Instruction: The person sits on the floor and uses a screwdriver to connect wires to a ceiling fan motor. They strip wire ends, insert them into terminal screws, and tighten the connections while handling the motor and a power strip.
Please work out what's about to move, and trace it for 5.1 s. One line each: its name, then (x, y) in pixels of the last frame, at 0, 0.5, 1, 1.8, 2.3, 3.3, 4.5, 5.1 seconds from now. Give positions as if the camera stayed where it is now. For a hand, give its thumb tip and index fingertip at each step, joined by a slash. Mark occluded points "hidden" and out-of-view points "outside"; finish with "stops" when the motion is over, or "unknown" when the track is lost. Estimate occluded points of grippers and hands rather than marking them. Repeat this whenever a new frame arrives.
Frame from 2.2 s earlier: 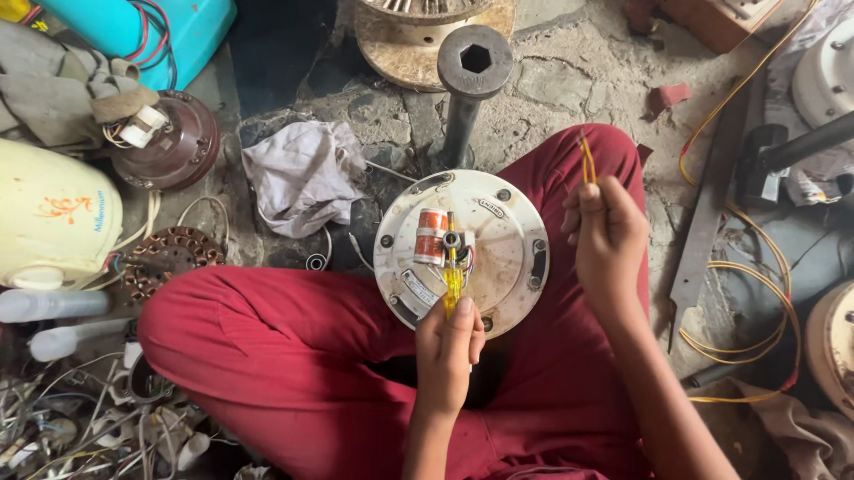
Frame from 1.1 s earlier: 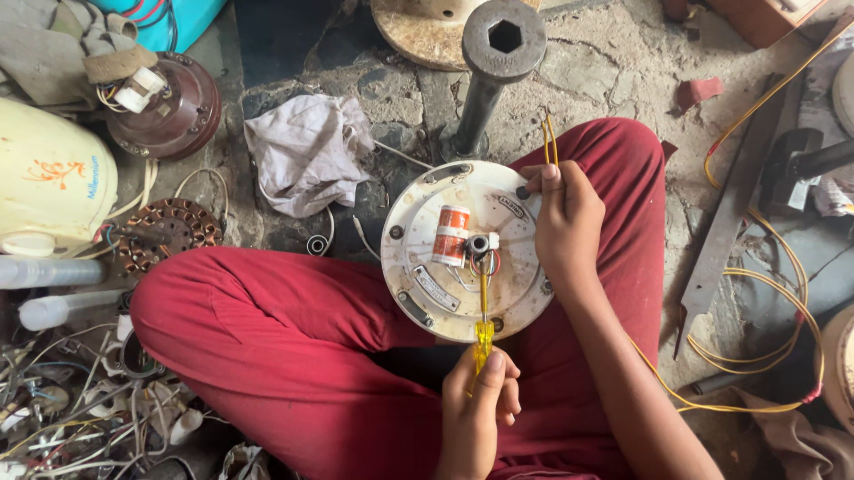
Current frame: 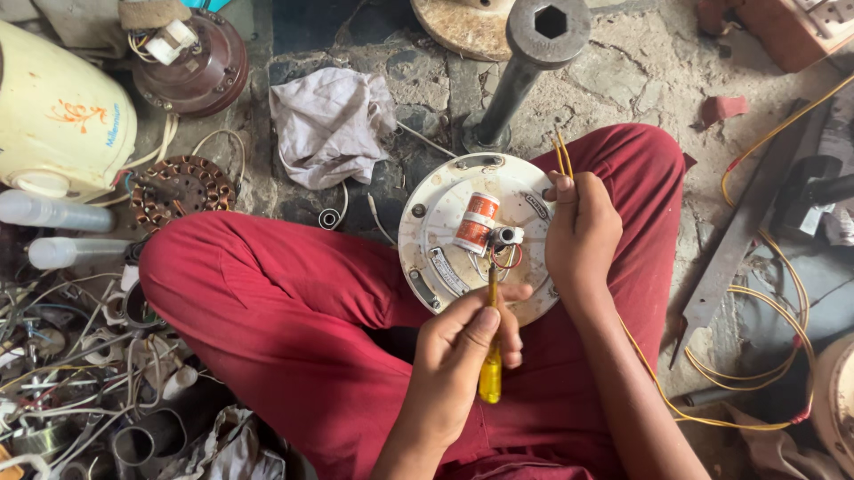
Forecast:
white ceiling fan motor with orange capacitor: (483, 240) (485, 248) (483, 250) (487, 244) (478, 250) (485, 242) (493, 259) (514, 318)
yellow-handled tester screwdriver: (491, 336) (428, 309) (350, 151) (301, 181) (424, 286) (493, 280) (484, 289) (493, 330)
yellow twin wire with black plug: (563, 161) (564, 166) (563, 161) (571, 154) (556, 163) (563, 161) (603, 288) (593, 332)
small yellow insulating sleeve: (492, 291) (426, 251) (363, 94) (385, 136) stops
left hand: (495, 310)/(525, 296) (410, 265)/(445, 271) (346, 104)/(376, 117) (317, 194)/(315, 149) (407, 291)/(432, 291) (490, 270)/(518, 306) (519, 320)/(504, 328) (530, 377)/(515, 387)
right hand: (566, 176)/(557, 188) (564, 180)/(557, 198) (563, 178)/(553, 183) (570, 166)/(558, 181) (559, 178)/(548, 187) (566, 176)/(555, 183) (614, 304)/(622, 300) (613, 348)/(630, 347)

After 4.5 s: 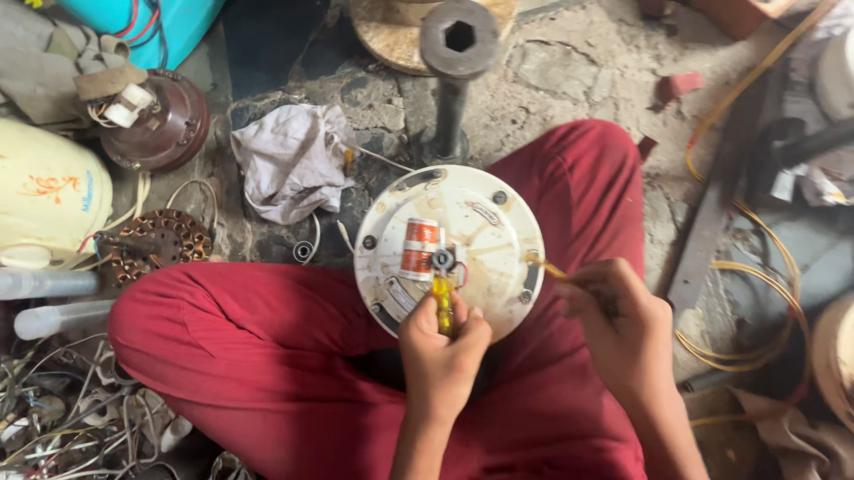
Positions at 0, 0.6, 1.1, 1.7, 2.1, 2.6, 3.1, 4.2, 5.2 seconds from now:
white ceiling fan motor with orange capacitor: (448, 256) (465, 310) (471, 312) (456, 312) (458, 313) stops
yellow-handled tester screwdriver: (443, 287) (446, 324) (448, 326) (440, 328) (442, 328) (447, 326) (441, 326) (451, 327) (441, 323)
yellow twin wire with black plug: (555, 272) (544, 315) (546, 320) (530, 327) (534, 320) (538, 325) (527, 329) (543, 343) (542, 332)
left hand: (480, 312)/(464, 322) (488, 366)/(473, 377) (488, 367)/(472, 378) (479, 369)/(463, 380) (481, 368)/(465, 380) (482, 371)/(468, 381) (478, 367)/(465, 378) (480, 363)/(467, 383) (478, 364)/(465, 372)
right hand: (567, 286)/(574, 281) (566, 329)/(580, 326) (569, 343)/(572, 340) (573, 348)/(565, 348) (567, 335)/(569, 332) (567, 338)/(573, 337) (554, 349)/(563, 340) (565, 357)/(575, 345) (568, 340)/(582, 331)

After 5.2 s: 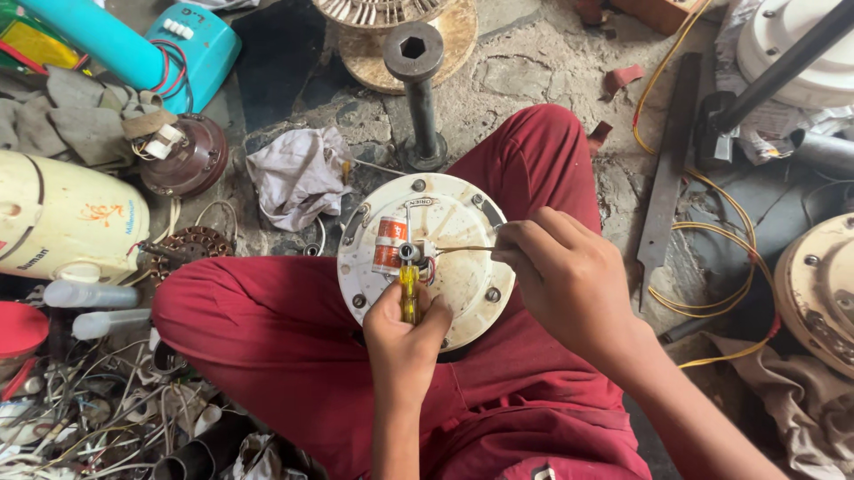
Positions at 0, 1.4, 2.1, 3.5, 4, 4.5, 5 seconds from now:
yellow-handled tester screwdriver: (408, 271) (407, 280) (400, 280) (404, 281) (411, 281) (406, 279) (426, 273)
yellow twin wire with black plug: (476, 248) (470, 245) (459, 250) (461, 245) (461, 247) (502, 226) (624, 194)
right hand: (500, 253)/(506, 240) (495, 256)/(492, 242) (480, 256)/(486, 245) (483, 250)/(488, 239) (483, 253)/(484, 243) (532, 231)/(540, 224) (648, 209)/(660, 207)

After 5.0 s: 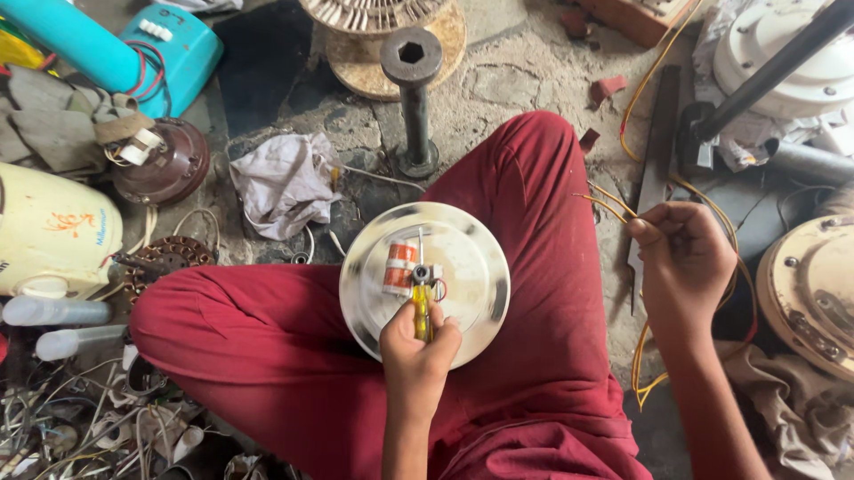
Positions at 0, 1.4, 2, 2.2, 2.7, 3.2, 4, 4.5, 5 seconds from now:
white ceiling fan motor with orange capacitor: (424, 284) (430, 264) stops
yellow-handled tester screwdriver: (420, 291) (509, 241) (566, 135) (547, 139) (534, 141) (530, 139) (447, 286) (358, 248) (477, 136)
yellow twin wire with black plug: (617, 207) (587, 213) (604, 107) (579, 110) (565, 119) (559, 114) (630, 115) (603, 137) (603, 137)
left hand: (452, 324)/(442, 321) (546, 244)/(543, 250) (606, 134)/(600, 139) (582, 140)/(578, 144) (571, 142)/(564, 150) (570, 135)/(567, 141) (461, 286)/(474, 257) (379, 245)/(371, 222) (336, 167)/(330, 170)
right hand: (640, 222)/(652, 220) (603, 230)/(607, 209) (716, 91)/(699, 80) (719, 20)/(729, 10) outside (638, 87)/(654, 59) (623, 155)/(647, 136) (463, 255)/(468, 193) (475, 149)/(482, 119)

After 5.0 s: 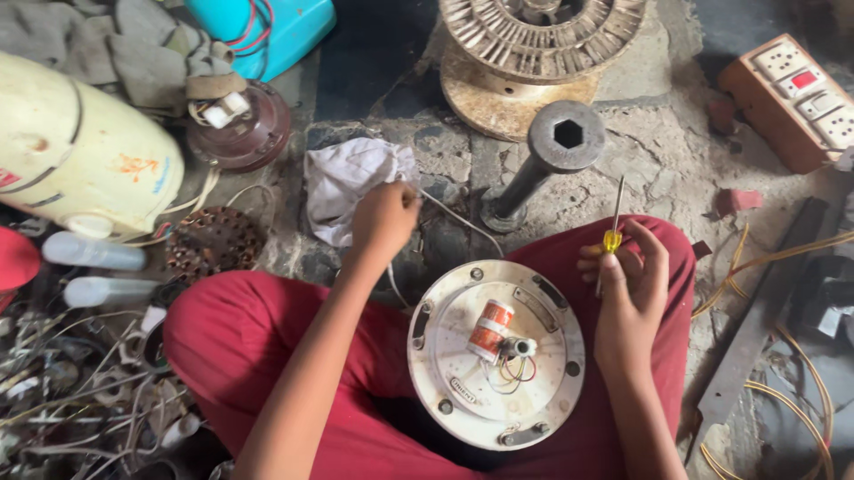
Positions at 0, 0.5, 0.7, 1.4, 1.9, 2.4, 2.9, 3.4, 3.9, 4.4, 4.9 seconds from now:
yellow-handled tester screwdriver: (612, 239) (611, 241) (617, 246) (546, 328) (554, 324) (555, 327) (552, 335) (551, 336) (550, 328) (538, 344) (522, 380)
small yellow insulating sleeve: (410, 196) (409, 198) (412, 196) (455, 236) (466, 237) (470, 238) (475, 256) (508, 289) (533, 299) (536, 311) (509, 339)
left hand: (423, 196)/(414, 195) (410, 204)/(404, 194) (414, 208)/(405, 205) (456, 255)/(465, 242) (458, 269)/(450, 208) (466, 271)/(456, 214) (452, 255)/(457, 235) (484, 279)/(484, 258) (523, 302)/(540, 286) (541, 360)/(563, 354) (510, 388)/(527, 373)
right hand: (606, 254)/(625, 221) (613, 261)/(631, 229) (621, 265)/(638, 234) (552, 365)/(570, 335) (548, 359)/(568, 334) (546, 360)/(567, 345) (548, 367)/(566, 356) (542, 368)/(594, 334) (563, 369)/(590, 335) (555, 375)/(562, 362) (550, 428)/(552, 410)

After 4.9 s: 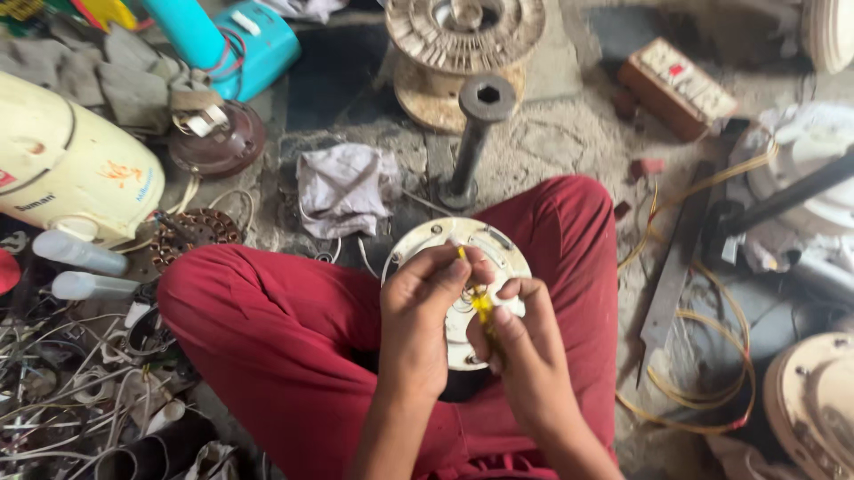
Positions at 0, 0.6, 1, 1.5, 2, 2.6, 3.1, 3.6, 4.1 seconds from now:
white ceiling fan motor with orange capacitor: (456, 292) (456, 292) (456, 292) (456, 292) (456, 292) (456, 292) (469, 311) (470, 296) (458, 292)
yellow-handled tester screwdriver: (483, 307) (497, 299) (489, 299) (485, 325) (465, 318) (495, 333) (539, 429) stops
small yellow insulating sleeve: (463, 257) (347, 257) (367, 265) (404, 306) (441, 297) (483, 294) (505, 417) stops
left hand: (461, 261)/(473, 252) (353, 282)/(354, 255) (361, 289)/(366, 266) (402, 334)/(398, 318) (406, 288)/(424, 265) (477, 299)/(506, 293) (463, 290)/(449, 273) (449, 264)/(444, 247) (431, 331)/(433, 319)
right hand: (501, 305)/(501, 294) (503, 327)/(509, 294) (492, 324)/(499, 290) (480, 347)/(497, 306) (483, 322)/(491, 298) (513, 322)/(511, 311) (691, 237)/(706, 233) (681, 220)/(686, 210) (651, 210)/(672, 190)

